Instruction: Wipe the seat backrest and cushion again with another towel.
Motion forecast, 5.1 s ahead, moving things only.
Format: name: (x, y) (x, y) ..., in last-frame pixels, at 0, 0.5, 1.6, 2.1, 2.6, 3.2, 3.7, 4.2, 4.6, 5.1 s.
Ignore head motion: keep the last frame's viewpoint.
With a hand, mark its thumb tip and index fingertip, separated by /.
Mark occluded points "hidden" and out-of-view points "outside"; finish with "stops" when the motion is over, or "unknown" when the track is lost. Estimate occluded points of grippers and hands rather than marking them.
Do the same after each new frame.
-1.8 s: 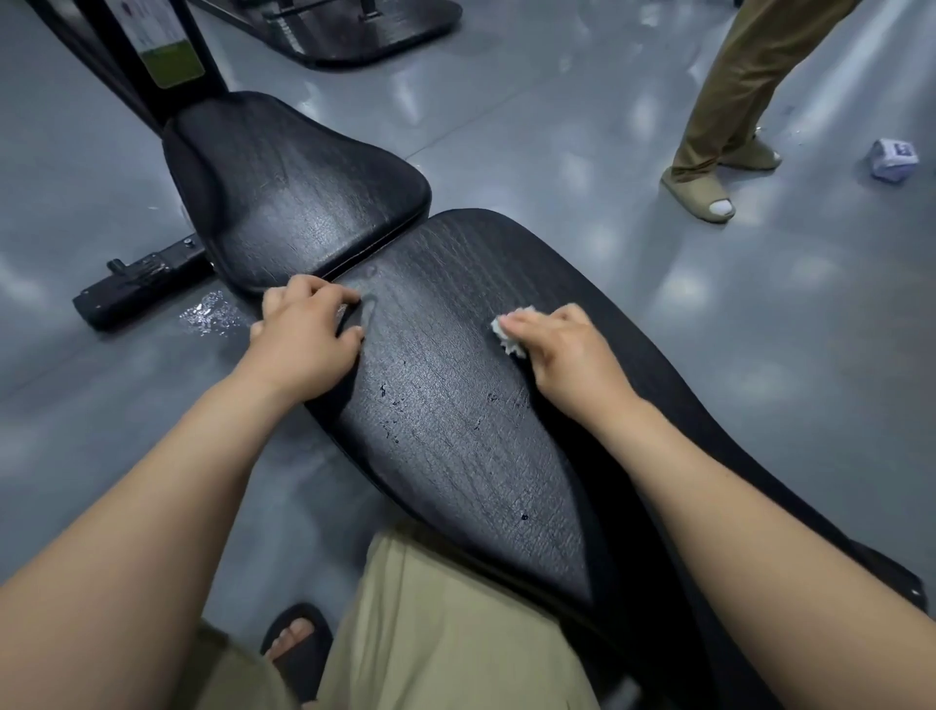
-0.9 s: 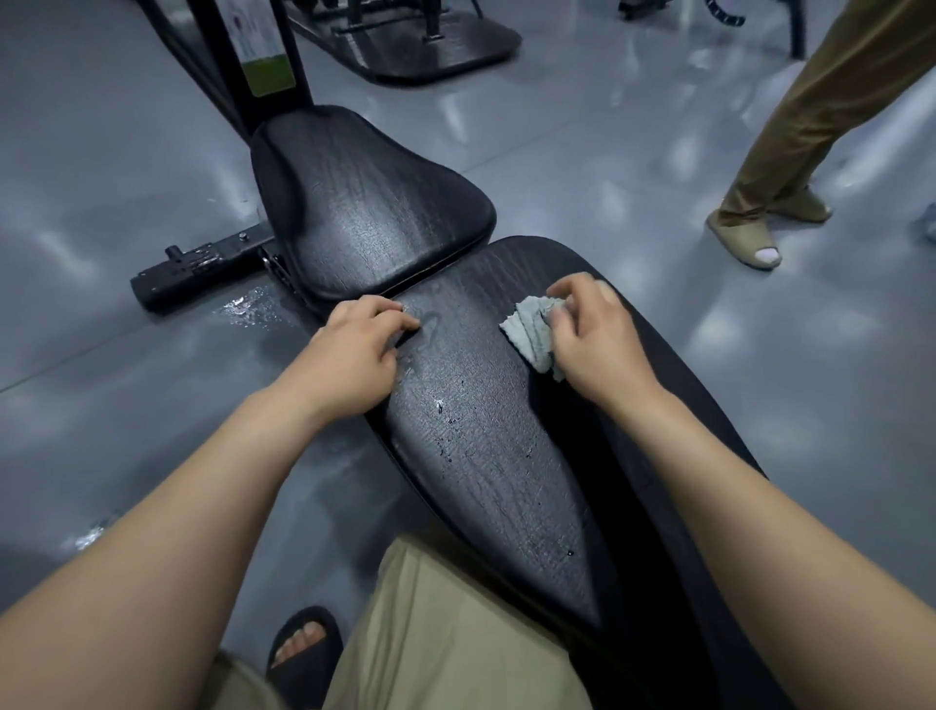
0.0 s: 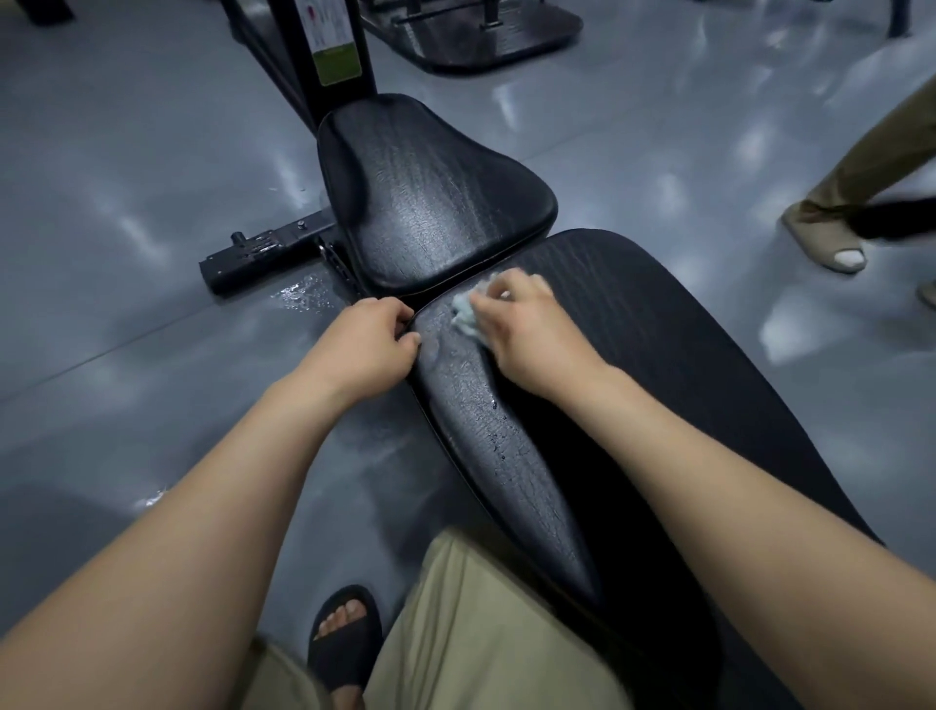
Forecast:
small light blue towel: (469, 313) (419, 337) (515, 339) (474, 424) (505, 426) (509, 445) (518, 507) (583, 545) (561, 546) (562, 575)
left hand: (413, 334)/(411, 320) (375, 348)/(397, 336) (432, 343)/(410, 305) (431, 343)/(409, 308) (426, 344)/(406, 307) (429, 345)/(406, 306) (434, 353)/(454, 306) (525, 387)/(524, 366) stops
right hand: (462, 320)/(474, 317) (424, 351)/(423, 341) (524, 354)/(514, 317) (507, 432)/(482, 430) (527, 436)/(508, 432) (529, 450)/(514, 443) (546, 520)/(520, 510) (610, 570)/(590, 558) (580, 567)/(571, 561) (576, 603)/(567, 590)

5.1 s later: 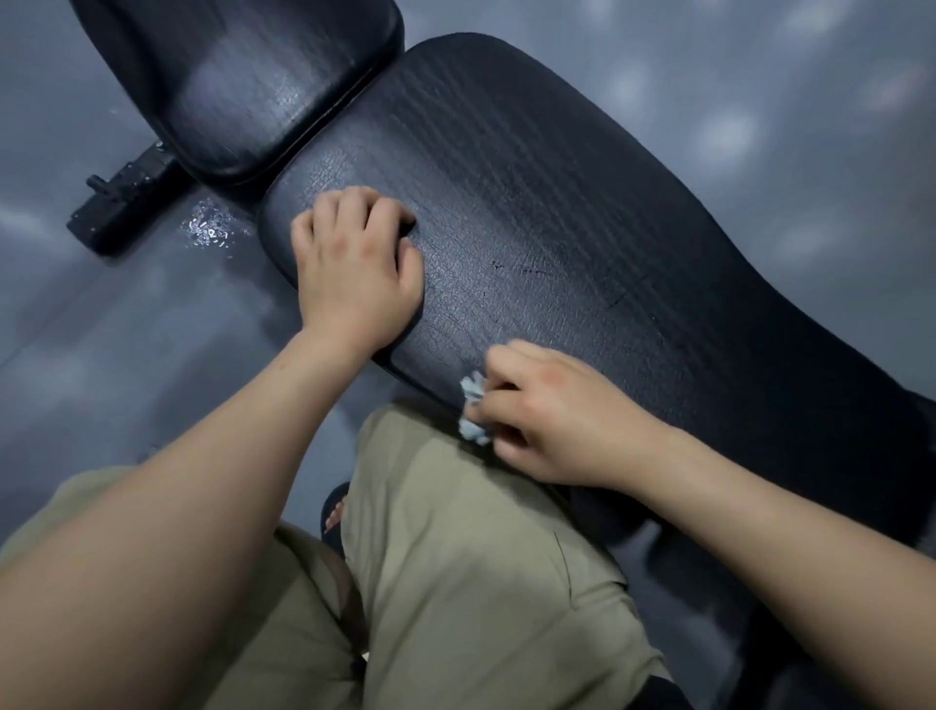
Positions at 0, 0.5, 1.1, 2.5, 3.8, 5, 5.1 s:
small light blue towel: (474, 408) (474, 278) (485, 305) (595, 216) (689, 217) (697, 272) (632, 283)
left hand: (403, 242)/(400, 224) (402, 243)/(401, 223) (406, 246)/(403, 223) (501, 223)/(487, 206) (559, 210)/(537, 188) stops
right hand: (490, 428)/(482, 420) (495, 288)/(473, 279) (501, 307)/(481, 279) (617, 230)/(593, 220) (721, 237)/(693, 213) (728, 299)/(701, 265) (662, 311)/(628, 286)

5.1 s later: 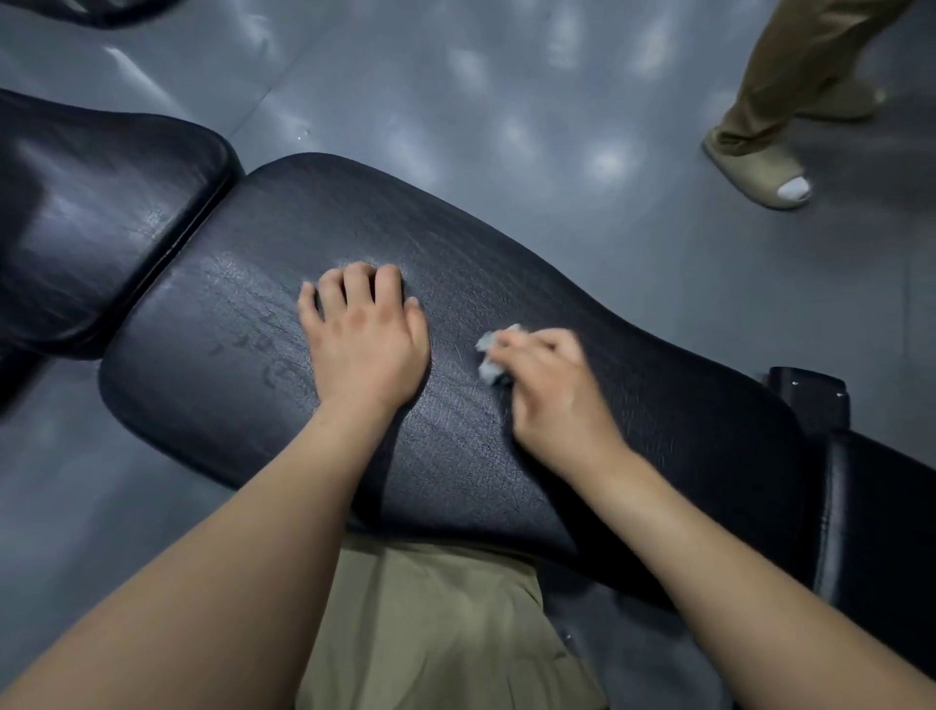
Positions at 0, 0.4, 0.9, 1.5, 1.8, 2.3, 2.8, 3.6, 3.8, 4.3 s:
small light blue towel: (496, 356) (472, 396) (510, 378) (478, 434) (464, 486) (444, 518) (473, 520) (557, 519) (563, 457) (592, 475)
left hand: (407, 302)/(386, 289) (406, 303)/(384, 291) (407, 303)/(385, 289) (406, 302)/(383, 291) (406, 304)/(382, 292) (420, 331)/(391, 288) (423, 336)/(398, 298) (494, 367)/(478, 343) (493, 367)/(478, 342) (544, 358)/(532, 334)
right hand: (530, 376)/(492, 359) (511, 410)/(471, 391) (547, 395)/(515, 372) (517, 445)/(482, 430) (504, 496)/(463, 482) (474, 520)/(444, 512) (504, 531)/(481, 518) (583, 529)/(571, 522) (584, 465)/(565, 450) (618, 488)/(601, 477)

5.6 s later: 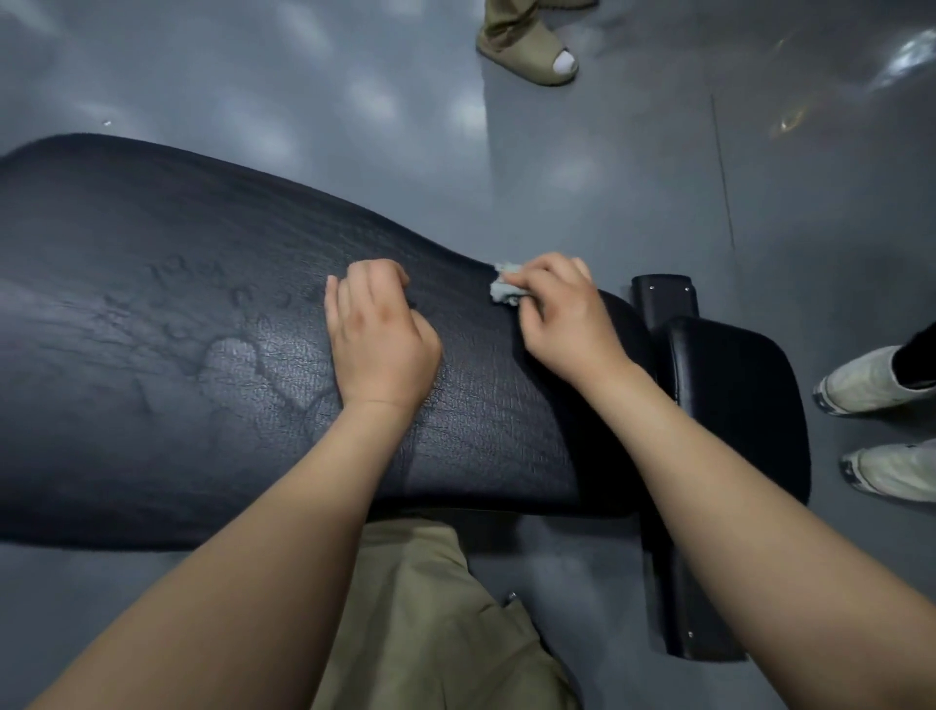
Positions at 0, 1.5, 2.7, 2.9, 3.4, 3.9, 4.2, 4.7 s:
small light blue towel: (507, 284) (290, 350) (251, 399) (280, 462) (298, 560) (290, 542) (227, 553) (120, 597)
left hand: (394, 322)/(399, 293) (241, 364)/(232, 334) (187, 386)/(218, 350) (194, 382)/(217, 352) (218, 407)/(218, 356) (145, 488)/(160, 440) (89, 497)/(90, 442) (143, 639)/(109, 601)
right hand: (536, 296)/(511, 283) (318, 357)/(294, 342) (279, 405)/(254, 396) (315, 464)/(287, 459) (335, 568)/(336, 563) (309, 564)/(309, 576) (245, 576)/(250, 590) (138, 588)/(144, 566)

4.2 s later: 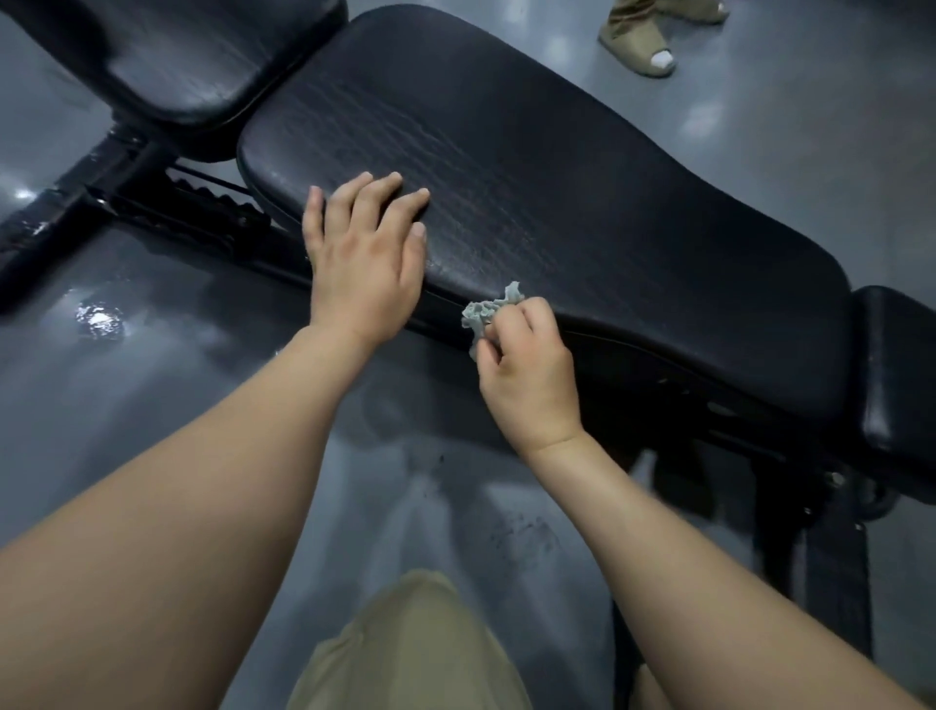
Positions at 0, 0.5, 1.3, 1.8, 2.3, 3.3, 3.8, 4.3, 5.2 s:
small light blue towel: (490, 313) (440, 290) (398, 288) (305, 219) (263, 212) (481, 338) (551, 350) (661, 383) (866, 408)
left hand: (417, 226)/(419, 195) (433, 338)/(402, 312) (417, 273)/(418, 277) (272, 203)/(238, 221) (257, 213)/(297, 220) (480, 357)/(488, 313) (565, 361)/(574, 357) (663, 400)/(678, 394) (839, 402)/(835, 427)
right hand: (489, 344)/(500, 348) (453, 288)/(470, 268) (419, 276)/(416, 279) (487, 234)/(471, 228) (492, 238)/(477, 230) (510, 351)/(488, 302) (586, 345)/(596, 352) (698, 379)/(697, 386) (858, 435)/(864, 395)

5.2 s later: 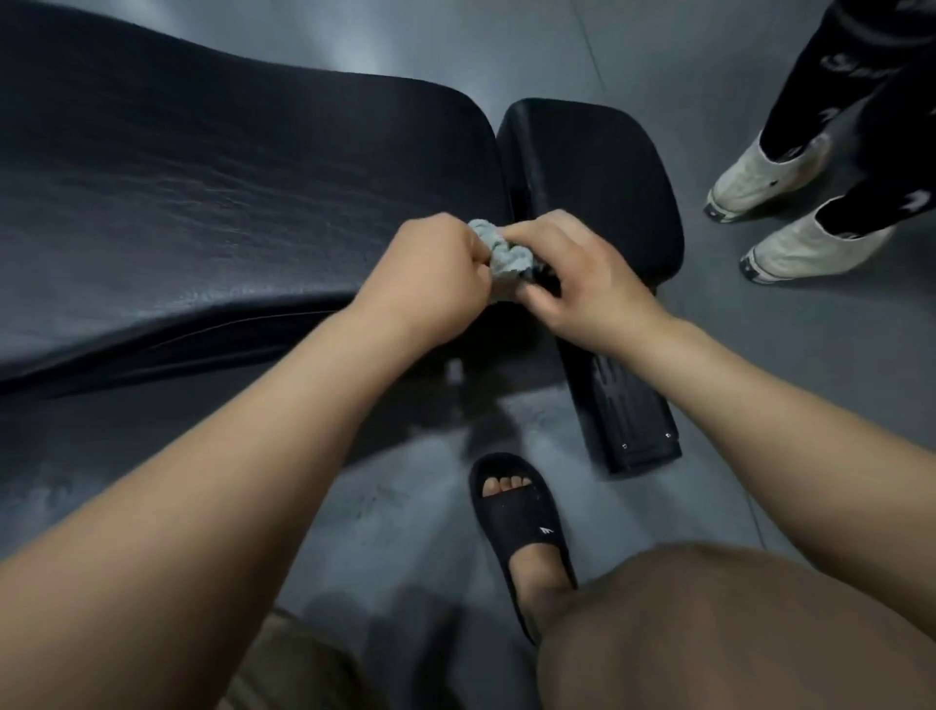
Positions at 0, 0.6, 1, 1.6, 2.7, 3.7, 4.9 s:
small light blue towel: (502, 255) (534, 202) (522, 159) (478, 255) (509, 200) (534, 161) (563, 203)
left hand: (470, 264)/(478, 293) (458, 222)/(456, 207) (446, 218)/(451, 206) (401, 195)/(429, 179) (377, 168)/(384, 145) (477, 205)/(458, 175) (477, 203)/(456, 177)
right hand: (516, 283)/(502, 239) (557, 209)/(536, 187) (537, 162)/(511, 147) (510, 272)/(467, 243) (545, 217)/(496, 183) (557, 173)/(531, 159) (588, 225)/(555, 197)

